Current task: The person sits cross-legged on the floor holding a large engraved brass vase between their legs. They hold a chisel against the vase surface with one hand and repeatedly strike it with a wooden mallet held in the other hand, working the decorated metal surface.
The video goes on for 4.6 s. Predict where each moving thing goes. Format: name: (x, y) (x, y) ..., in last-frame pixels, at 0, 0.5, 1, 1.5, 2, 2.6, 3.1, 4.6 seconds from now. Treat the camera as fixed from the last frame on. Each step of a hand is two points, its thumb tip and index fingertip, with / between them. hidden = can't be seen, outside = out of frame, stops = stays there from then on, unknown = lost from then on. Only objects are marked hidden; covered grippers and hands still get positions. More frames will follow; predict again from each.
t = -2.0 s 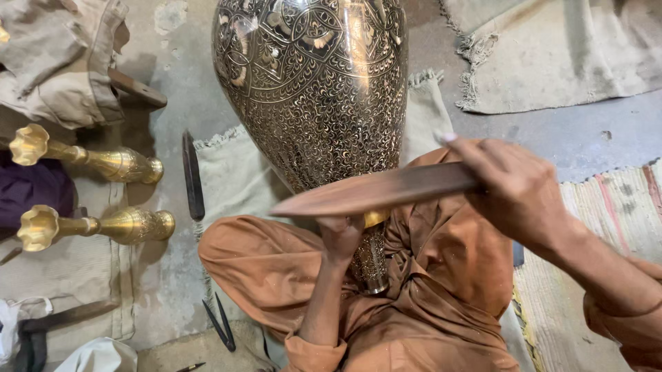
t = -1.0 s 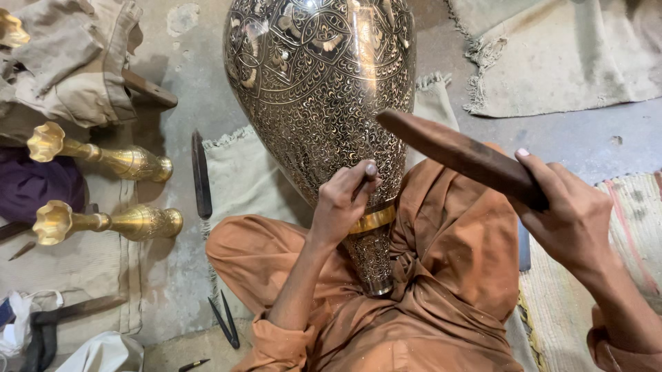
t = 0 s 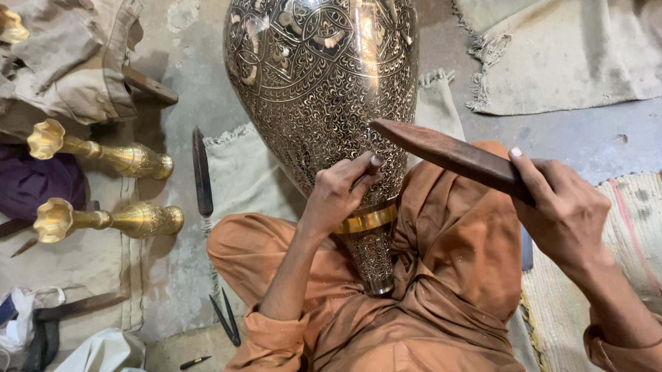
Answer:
wooden mallet stick: (460, 158) (440, 163) (551, 107) (461, 148) (479, 149) (500, 162) (592, 116) (463, 164)
small metal chisel: (370, 168) (372, 172) (379, 171) (378, 168) (380, 167) (383, 167) (389, 166) (372, 162)
left hand: (373, 178)/(376, 154) (377, 177)/(377, 155) (375, 178)/(382, 163) (375, 178)/(381, 154) (376, 176)/(382, 154) (377, 176)/(388, 158) (380, 175)/(392, 157) (375, 175)/(381, 158)
right hand: (515, 179)/(516, 149) (509, 171)/(510, 145) (482, 162)/(508, 146) (494, 165)/(521, 137) (487, 167)/(513, 149) (480, 173)/(517, 141) (490, 168)/(543, 135) (486, 202)/(501, 164)

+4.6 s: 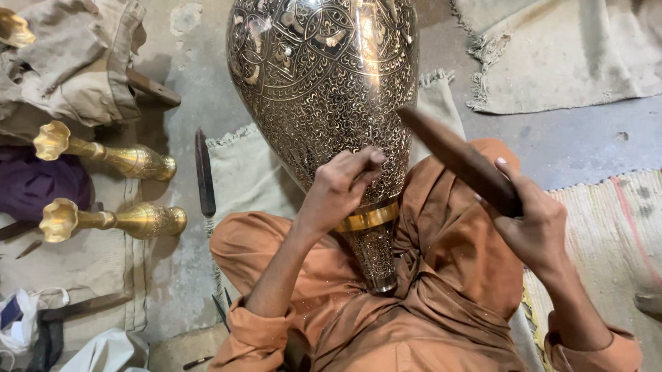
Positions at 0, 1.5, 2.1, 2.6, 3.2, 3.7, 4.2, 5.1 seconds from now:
wooden mallet stick: (463, 163) (425, 163) (449, 151) (446, 162) (428, 178) (393, 212) (400, 197) (413, 185)
small metal chisel: (372, 161) (371, 171) (379, 167) (361, 178) (360, 199) hidden hidden hidden
left hand: (376, 174)/(382, 157) (373, 175)/(385, 158) (372, 176)/(385, 157) (371, 182)/(371, 165) (373, 189)/(367, 184) (371, 192)/(380, 188) (367, 187)/(371, 180) (365, 191)/(364, 194)
right hand: (486, 201)/(501, 162) (482, 179)/(477, 152) (467, 185)/(479, 158) (496, 191)/(497, 159) (507, 189)/(479, 165) (462, 202)/(443, 175) (462, 194)/(434, 170) (491, 185)/(459, 161)

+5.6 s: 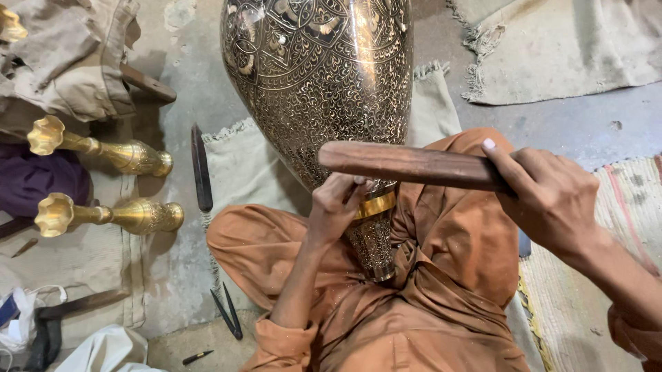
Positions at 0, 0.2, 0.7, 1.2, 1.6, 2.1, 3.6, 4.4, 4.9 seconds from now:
wooden mallet stick: (424, 166) (425, 169) (420, 178) (544, 158) (418, 174) (437, 171) (558, 169) (444, 180) (426, 156)
small metal chisel: (356, 186) (375, 185) (369, 186) (377, 173) (373, 180) (383, 173) (396, 176) (392, 176) (363, 177)
left hand: (367, 185)/(368, 173) (368, 187)/(374, 175) (373, 183)/(377, 169) (370, 183)/(376, 164) (368, 185)/(380, 165) (369, 182)/(388, 168) (371, 183)/(404, 168) (377, 184)/(396, 167) (370, 184)/(368, 170)
right hand: (501, 173)/(488, 143) (495, 182)/(483, 152) (478, 193)/(495, 165) (472, 190)/(507, 169) (460, 198)/(480, 168) (463, 198)/(481, 171) (473, 197)/(520, 172) (469, 213)/(479, 177) (482, 172)/(474, 140)

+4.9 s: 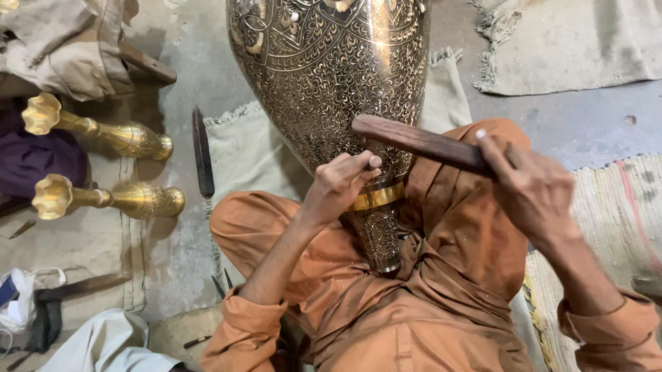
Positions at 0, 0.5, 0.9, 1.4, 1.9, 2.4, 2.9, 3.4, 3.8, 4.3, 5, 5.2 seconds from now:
wooden mallet stick: (434, 147) (410, 163) (415, 153) (416, 155) (453, 136) (430, 135) (333, 180) (347, 186) (341, 146) (375, 163) (358, 148) (400, 161)
small metal chisel: (369, 166) (363, 178) (367, 172) (367, 174) (347, 161) (346, 177) (347, 181) (348, 183) (349, 186) (348, 195) stops
left hand: (377, 173)/(376, 159) (369, 174)/(373, 163) (371, 173)/(378, 159) (375, 174)/(380, 156) (367, 168)/(359, 154) (368, 168)/(359, 167) (361, 178)/(355, 173) (363, 176)/(354, 168) (359, 175)/(352, 170) (360, 174)/(359, 169) stops
right hand: (491, 164)/(485, 130) (471, 171)/(463, 136) (467, 168)/(463, 136) (470, 174)/(486, 122) (496, 171)/(511, 124) (514, 131)/(467, 111) (452, 146)/(414, 118) (454, 141)/(403, 133) (454, 143)/(404, 118) (461, 136)/(413, 116) (456, 147)/(417, 109) (477, 142)/(438, 120)

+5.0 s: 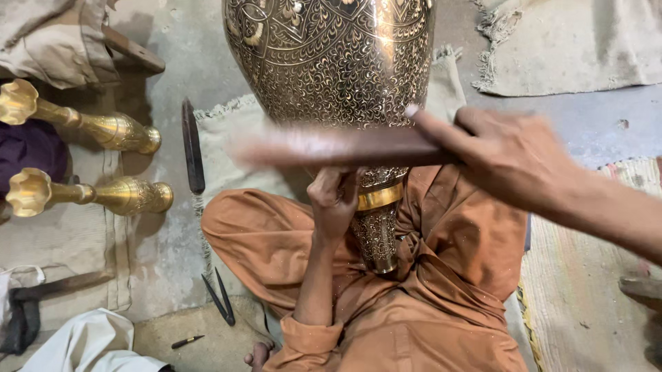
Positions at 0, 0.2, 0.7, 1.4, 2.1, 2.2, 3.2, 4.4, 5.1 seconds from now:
wooden mallet stick: (357, 147) (398, 160) (447, 117) (404, 170) (392, 177) (330, 175) (320, 152) (392, 169) (431, 78)
small metal chisel: (342, 186) (342, 191) (350, 173) (352, 171) (355, 168) hidden hidden hidden (350, 164)
left hand: (361, 171)/(357, 169) (358, 172)/(357, 168) (369, 164)/(360, 162) (364, 172)/(359, 162) (366, 180)/(367, 168) (365, 177)/(363, 167) (363, 178)/(362, 171) (365, 175)/(359, 164) (366, 165)/(359, 154)
right hand: (457, 148)/(420, 108) (477, 143)/(439, 120) (526, 132)/(501, 94) (474, 148)/(430, 130) (462, 149)/(412, 126) (463, 150)/(427, 114) (457, 143)/(431, 112) (460, 155)/(426, 128) (481, 120)/(490, 93)

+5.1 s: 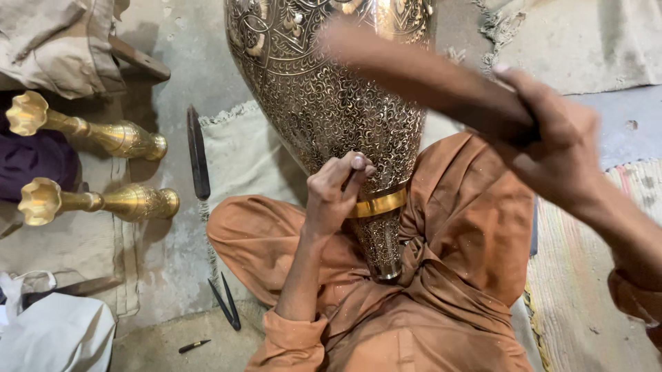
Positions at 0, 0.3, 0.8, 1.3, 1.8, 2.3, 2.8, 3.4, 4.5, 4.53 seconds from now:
wooden mallet stick: (434, 83) (419, 112) (436, 127) (522, 88) (437, 120) (422, 147) (450, 144) (328, 200) (353, 209) (338, 217)
small metal chisel: (354, 168) (357, 168) (368, 155) (376, 155) (359, 151) (355, 175) (330, 197) hidden hidden hidden
left hand: (370, 169)/(363, 159) (363, 172)/(363, 162) (375, 162)/(374, 141) (371, 165)/(377, 143) (377, 151)/(369, 144) (370, 163)/(369, 152) (350, 192)/(336, 194) (361, 183)/(351, 180) (361, 197)/(347, 180) (361, 196)/(343, 182)
right hand: (485, 124)/(494, 97) (487, 156)/(482, 100) (505, 123)/(495, 96) (484, 149)/(511, 100) (500, 130)/(483, 95) (509, 135)/(494, 104) (503, 184)/(507, 148) (451, 152)/(418, 122) (441, 164)/(381, 156) (438, 170)/(382, 154)

